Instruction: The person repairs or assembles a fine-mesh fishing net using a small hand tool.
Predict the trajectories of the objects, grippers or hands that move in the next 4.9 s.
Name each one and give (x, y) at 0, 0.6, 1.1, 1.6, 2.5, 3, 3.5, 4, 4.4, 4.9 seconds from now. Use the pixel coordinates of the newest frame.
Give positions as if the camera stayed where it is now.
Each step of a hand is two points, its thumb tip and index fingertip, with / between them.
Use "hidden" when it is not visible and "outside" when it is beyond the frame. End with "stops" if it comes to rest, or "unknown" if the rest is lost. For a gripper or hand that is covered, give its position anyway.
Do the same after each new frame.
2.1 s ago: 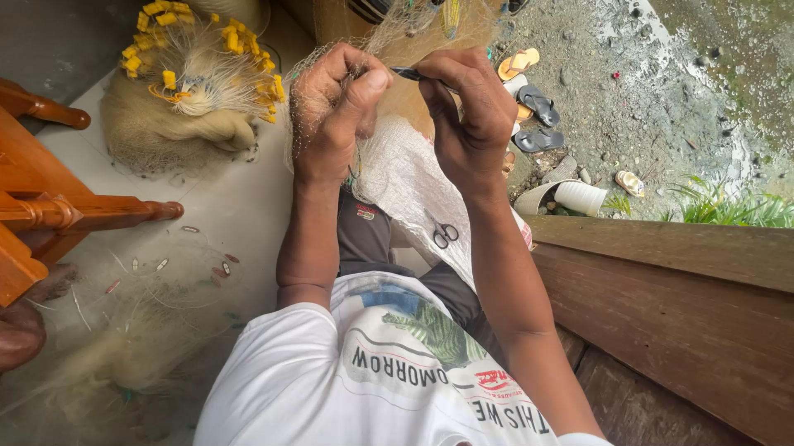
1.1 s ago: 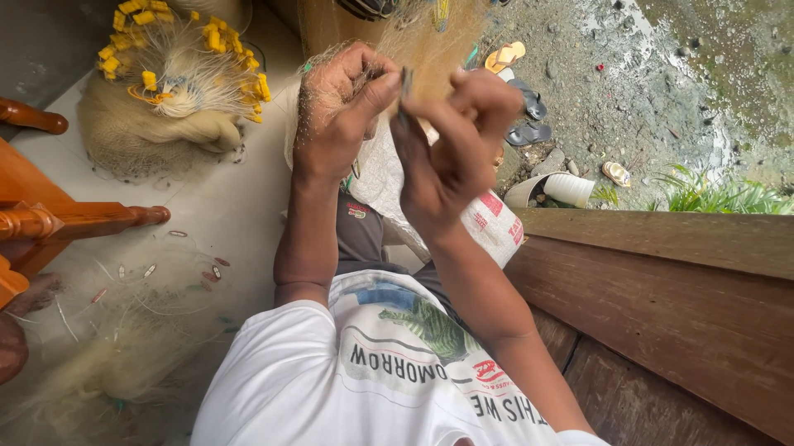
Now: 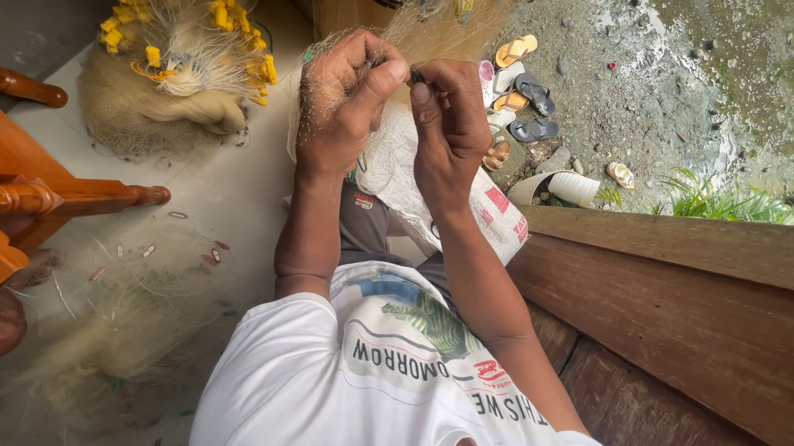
black netting needle: (414, 76) (445, 89) (569, 171) (460, 63) (478, 137) (549, 77) (545, 98) (504, 169) (421, 256) (396, 237)
fine-mesh tan fishing net: (403, 31) (408, 40) (423, 42) (408, 24) (404, 28) (412, 30) (407, 26) (403, 25) (373, 35) (367, 44)
left hand: (399, 63)/(397, 79) (417, 77)/(417, 85) (419, 72)/(415, 83) (410, 63)/(408, 73) (391, 59)/(391, 64) (392, 56)/(397, 62) (385, 54)/(386, 61) (374, 61)/(384, 66) (359, 91)/(358, 117) (367, 101)/(371, 121)
right hand: (421, 85)/(412, 81) (447, 99)/(475, 83) (563, 181)/(577, 165) (445, 42)/(443, 58) (439, 135)/(437, 137) (512, 76)/(501, 80) (511, 97)/(497, 102) (477, 175)/(462, 164) (409, 234)/(389, 237) (383, 215)/(364, 215)

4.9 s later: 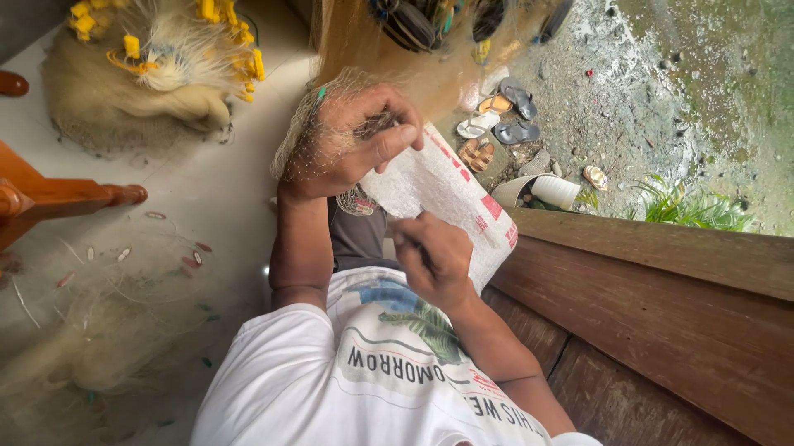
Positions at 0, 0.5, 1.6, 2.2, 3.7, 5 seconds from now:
black netting needle: (422, 253) (552, 220) hidden (533, 254) (527, 240) (414, 200)
left hand: (413, 124)/(411, 143) (313, 73)/(337, 70) (299, 95)/(324, 100) (281, 88)/(310, 90) (266, 91)/(294, 95) (278, 81)/(305, 84)
right hand: (408, 230)/(390, 230) (556, 219)/(549, 193) unknown

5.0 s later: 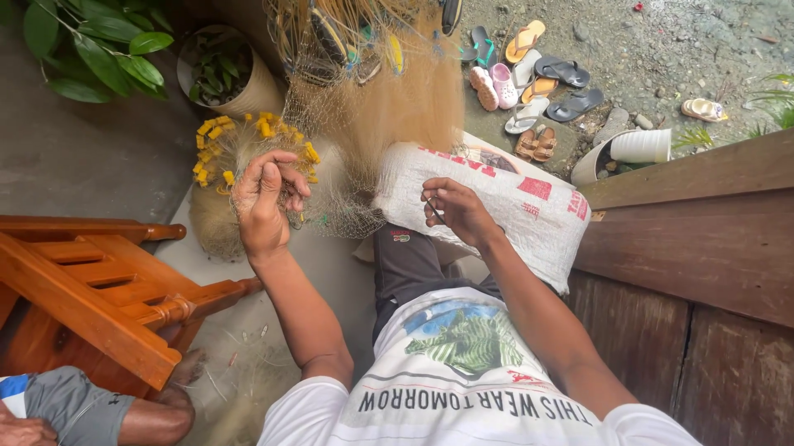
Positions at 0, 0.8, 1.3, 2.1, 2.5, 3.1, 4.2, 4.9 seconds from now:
black netting needle: (434, 209) (420, 193) (393, 182) stops
black-handled scissors: (484, 234) (484, 234) (484, 234) (484, 239) (485, 235) (467, 232) (418, 148) (393, 150)
fine-mesh tan fishing net: (378, 109) (389, 125) (388, 127) (359, 122) (364, 109) (365, 116) (359, 116) (330, 120)
left hand: (269, 162)/(291, 155) (287, 168)/(308, 158) (302, 169)/(322, 164) (298, 183)/(292, 181) (303, 148)/(306, 130) (295, 155)/(304, 158) (352, 140)/(310, 156) (339, 154)/(296, 172)
right hand: (440, 190)/(427, 184) (422, 210)/(415, 183) (452, 201)/(448, 184) (491, 246)/(488, 233) (491, 246)/(493, 229) (469, 248)/(464, 220) (432, 163)/(402, 143) (406, 163)/(371, 150)

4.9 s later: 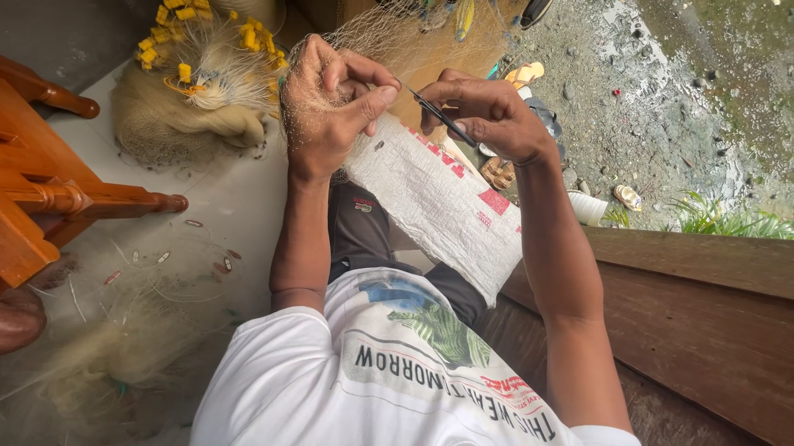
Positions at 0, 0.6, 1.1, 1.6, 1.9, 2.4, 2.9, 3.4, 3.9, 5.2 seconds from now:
black-handled scissors: (435, 111) (433, 110) (430, 111) (436, 116) (432, 118) (475, 142) (478, 170) (454, 116) (449, 110) (430, 91)
fine-mesh tan fishing net: (403, 43) (399, 49) (396, 52) (400, 52) (397, 53) (413, 59) (433, 62) (416, 47) (416, 50) (420, 39)
left hand: (393, 87)/(337, 85) (394, 91)/(345, 85) (395, 92)/(341, 84) (399, 96)/(346, 89) (398, 97)/(353, 86) (385, 64)/(339, 76) (397, 45)/(349, 68) (394, 64)/(352, 84) (386, 53)/(356, 63) (388, 60)/(352, 76)
right hand: (459, 129)/(418, 101) (463, 124)/(420, 99) (454, 127)/(423, 101) (467, 129)/(426, 108) (464, 131)/(425, 107) (491, 153)/(456, 126) (483, 179)/(456, 149) (473, 134)/(439, 104) (458, 129)/(446, 96) (434, 118)/(430, 79)

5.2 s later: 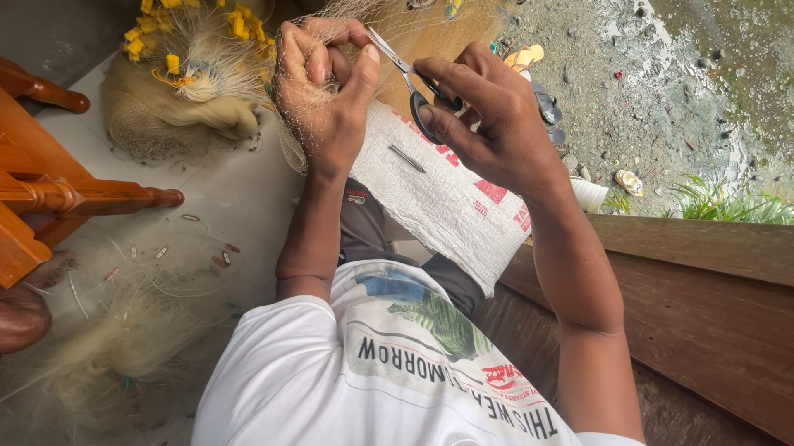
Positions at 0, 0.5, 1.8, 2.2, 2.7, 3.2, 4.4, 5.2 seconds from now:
black-handled scissors: (413, 82) (413, 84) (458, 228) (439, 266) stops
fine-mesh tan fishing net: (403, 25) (403, 25) (391, 72) (380, 93) (366, 124) (389, 124) (398, 50) (402, 47)
white woven sack with red print: (440, 196) (440, 196) (440, 196) (440, 196) (440, 196) (425, 219) (397, 222) (405, 232)
left hand: (371, 49)/(333, 67) (370, 53)/(326, 75) (301, 105)/(315, 101) (270, 144)/(286, 139) (262, 178)/(280, 181) (342, 202)/(340, 178) (313, 191)/(311, 168) (310, 212)/(314, 202)
right hand: (421, 109)/(416, 67) (421, 112)/(414, 72) (460, 237)/(466, 229) (434, 259)/(435, 253) (381, 272)/(379, 266) (396, 256)/(394, 249) (431, 265)/(426, 264) (482, 278)/(487, 272)

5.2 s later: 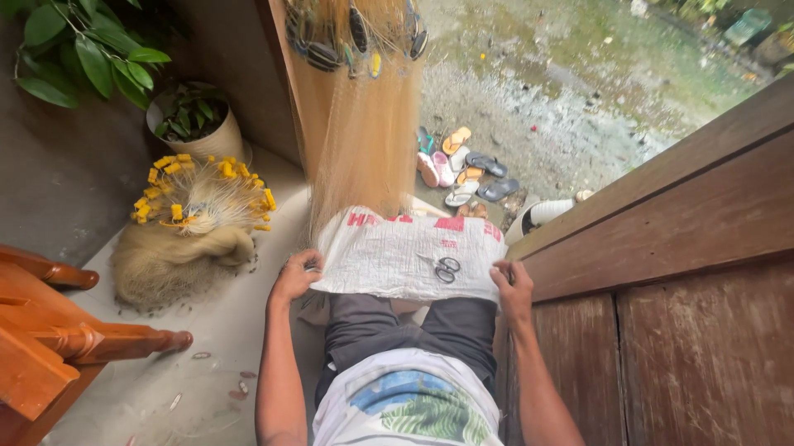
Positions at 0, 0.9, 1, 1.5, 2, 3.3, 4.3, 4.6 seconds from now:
black netting needle: hidden (454, 220) (446, 206) (388, 161) (420, 179) (451, 188) (425, 184) (425, 174)
fine-mesh tan fishing net: (360, 124) (352, 146) (355, 140) (363, 122) (367, 122) (355, 135) (335, 136) (335, 136)
left hand: (322, 279)/(324, 268) (290, 256)/(284, 264) (283, 253)/(280, 262) (276, 267)/(297, 289) (306, 225)/(316, 247) (282, 250)/(257, 230) (215, 268)/(230, 255) (209, 264)/(225, 253)
right hand: (493, 272)/(495, 265) (439, 230)/(433, 226) (427, 219)/(420, 213) (354, 167)/(362, 133) (392, 196)/(389, 198) (429, 195)/(430, 202) (403, 193)/(403, 198) (403, 184)/(403, 188)

